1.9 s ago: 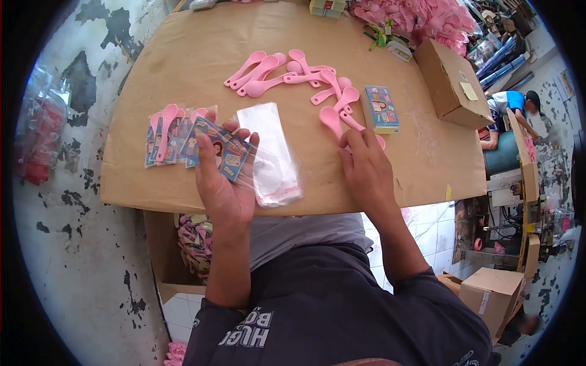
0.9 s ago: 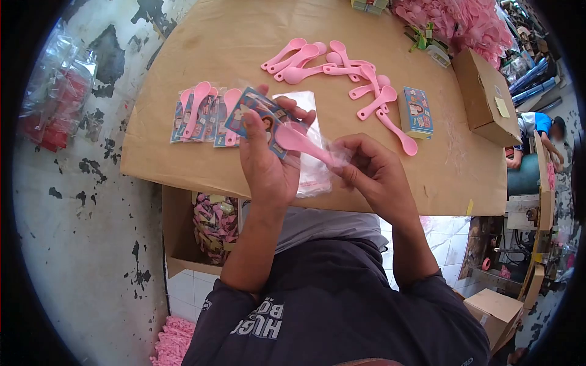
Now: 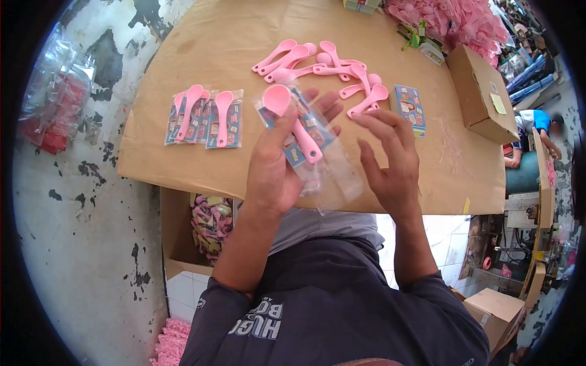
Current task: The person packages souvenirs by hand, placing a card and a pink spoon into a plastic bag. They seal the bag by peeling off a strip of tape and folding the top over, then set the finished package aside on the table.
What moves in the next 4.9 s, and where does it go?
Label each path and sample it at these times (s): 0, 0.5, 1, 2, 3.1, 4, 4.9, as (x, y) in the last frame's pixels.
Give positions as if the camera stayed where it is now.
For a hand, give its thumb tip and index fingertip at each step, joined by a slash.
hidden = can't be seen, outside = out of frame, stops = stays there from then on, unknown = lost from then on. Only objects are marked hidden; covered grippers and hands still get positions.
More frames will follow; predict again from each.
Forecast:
pink plastic spoon: (293, 123) (358, 118) (338, 142) (327, 146) (354, 135) (359, 141) (352, 145)
clear plastic bag with blue card: (300, 134) (347, 154) (333, 167) (325, 175) (353, 159) (358, 166) (348, 149)
left hand: (288, 99)/(314, 86) (317, 117)/(333, 100) (347, 140)/(339, 105) (336, 144)/(339, 127) (366, 132)/(362, 117) (346, 137)/(352, 130) (324, 151)/(331, 131)
right hand: (360, 144)/(356, 115) (364, 141)/(374, 99) (371, 122)/(388, 94) (502, 124)/(493, 114) (400, 141)/(395, 130) (401, 141)/(395, 137) (397, 156)/(402, 142)

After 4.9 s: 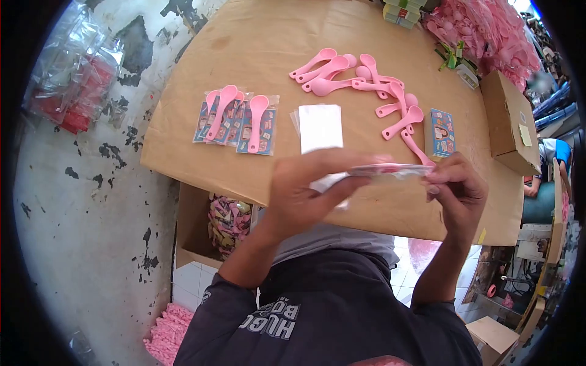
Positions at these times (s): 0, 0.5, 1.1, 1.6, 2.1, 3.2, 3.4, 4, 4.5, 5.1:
pink plastic spoon: (385, 167) (266, 121) stops
clear plastic bag with blue card: (380, 171) (263, 127) stops
pile of pink spoons: (360, 82) (360, 82) (360, 82) (360, 82) (360, 82) (365, 85) (363, 84) (339, 66) stops
left hand: (362, 178)/(372, 158) (202, 153)/(216, 127) (418, 350)/(441, 352) (421, 330)/(442, 336) (419, 331)/(439, 332) (394, 323)/(414, 330) (392, 324)/(412, 331) (387, 296)/(409, 291) (459, 216)/(474, 200) (463, 236)/(467, 242)
right hand: (428, 187)/(436, 175) (522, 189)/(518, 188) (345, 287)/(329, 283) (282, 295)/(291, 280) (281, 292)/(284, 277) (361, 155)/(396, 108) (356, 140)/(390, 95) (393, 43)/(402, 27) unknown

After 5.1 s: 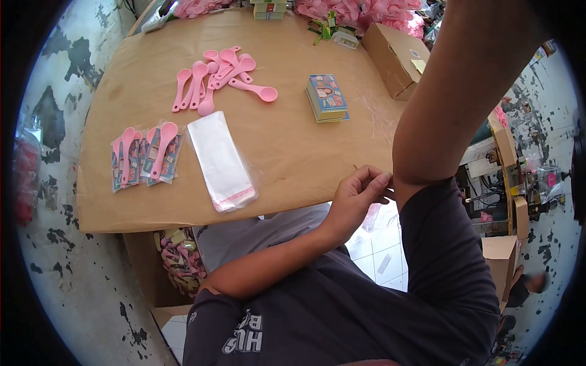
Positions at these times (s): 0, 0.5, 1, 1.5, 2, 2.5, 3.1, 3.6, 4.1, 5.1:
stack of blue printed cards: (327, 97) (327, 97) (327, 97) (327, 97) (327, 97) (327, 97) (321, 92) (294, 95) (278, 88) (289, 93)
left hand: (383, 173)/(392, 178) (348, 142)/(360, 138) (371, 136)/(392, 144) (371, 138)/(400, 150) (372, 169)/(388, 146) (352, 262)/(369, 241) (341, 251)/(357, 234) (335, 253)/(351, 234) (332, 255)/(347, 233) (330, 263)/(349, 242)

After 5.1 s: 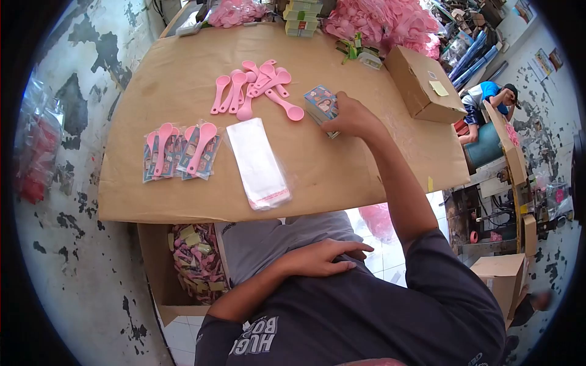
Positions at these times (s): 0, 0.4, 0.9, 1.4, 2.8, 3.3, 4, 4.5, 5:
stack of blue printed cards: (321, 107) (321, 110) (327, 113) (339, 133) (331, 140) (332, 139) (333, 141) (332, 144) (329, 147)
left hand: (353, 264)/(370, 245) (358, 264)/(377, 244) (342, 240)/(363, 215) (310, 156)/(302, 122) (320, 150)/(315, 115) (321, 146)/(315, 128) (320, 150)/(314, 130) (319, 154)/(314, 130) (318, 160)/(299, 122)
right hand: (326, 125)/(338, 98) (327, 133)/(337, 101) (325, 117)/(340, 96) (339, 145)/(342, 118) (337, 154)/(343, 115) (351, 167)/(353, 127) (368, 196)/(367, 159) (343, 154)/(343, 130) (336, 159)/(337, 129)

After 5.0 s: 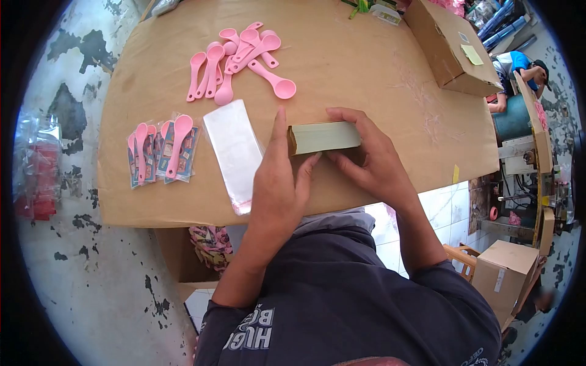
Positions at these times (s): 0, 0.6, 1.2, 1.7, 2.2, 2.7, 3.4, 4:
stack of blue printed cards: (324, 138) (324, 133) (319, 135) (337, 121) (339, 125) (339, 129) (330, 128) (329, 131)
left hand: (311, 155)/(283, 106) (314, 154)/(287, 107) (306, 154)/(287, 110) (241, 168)/(219, 128) (219, 177)/(213, 154) (322, 181)/(314, 151) (317, 178)/(315, 141) (138, 219)/(124, 208)
right hand: (336, 151)/(336, 112) (333, 151)/(354, 96) (336, 153)/(326, 103) (339, 125)/(335, 104) (332, 114)/(332, 125) (335, 116)/(342, 116) (324, 72)/(326, 51) (256, 17)/outside

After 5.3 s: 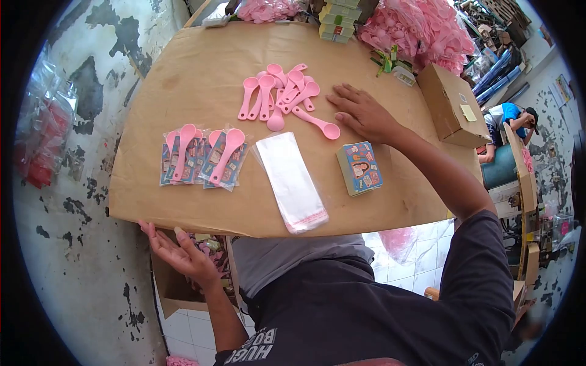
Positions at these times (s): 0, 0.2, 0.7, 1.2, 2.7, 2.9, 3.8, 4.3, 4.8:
clear plastic bag: (291, 182) (291, 182) (291, 182) (291, 182) (291, 182) (291, 182) (295, 201) (289, 187) (293, 179)
blue printed card: hidden hidden hidden hidden (361, 165) (361, 165) (361, 165) (362, 167) (397, 165)
left hand: (175, 230)/(151, 220) (182, 239)/(160, 230) (201, 239)/(180, 231) (264, 233)/(257, 222) (278, 238)/(270, 223) (290, 285)/(294, 262) (296, 191)/(309, 190) (288, 177)/(291, 154) (310, 172)/(312, 152)
right hand: (340, 114)/(333, 92) (378, 92)/(378, 77) (361, 85)/(362, 69) (417, 90)/(419, 86) (375, 179)/(372, 159) (336, 215)/(332, 198) (316, 219)/(311, 208) (367, 167)/(377, 167) (396, 172)/(388, 166)

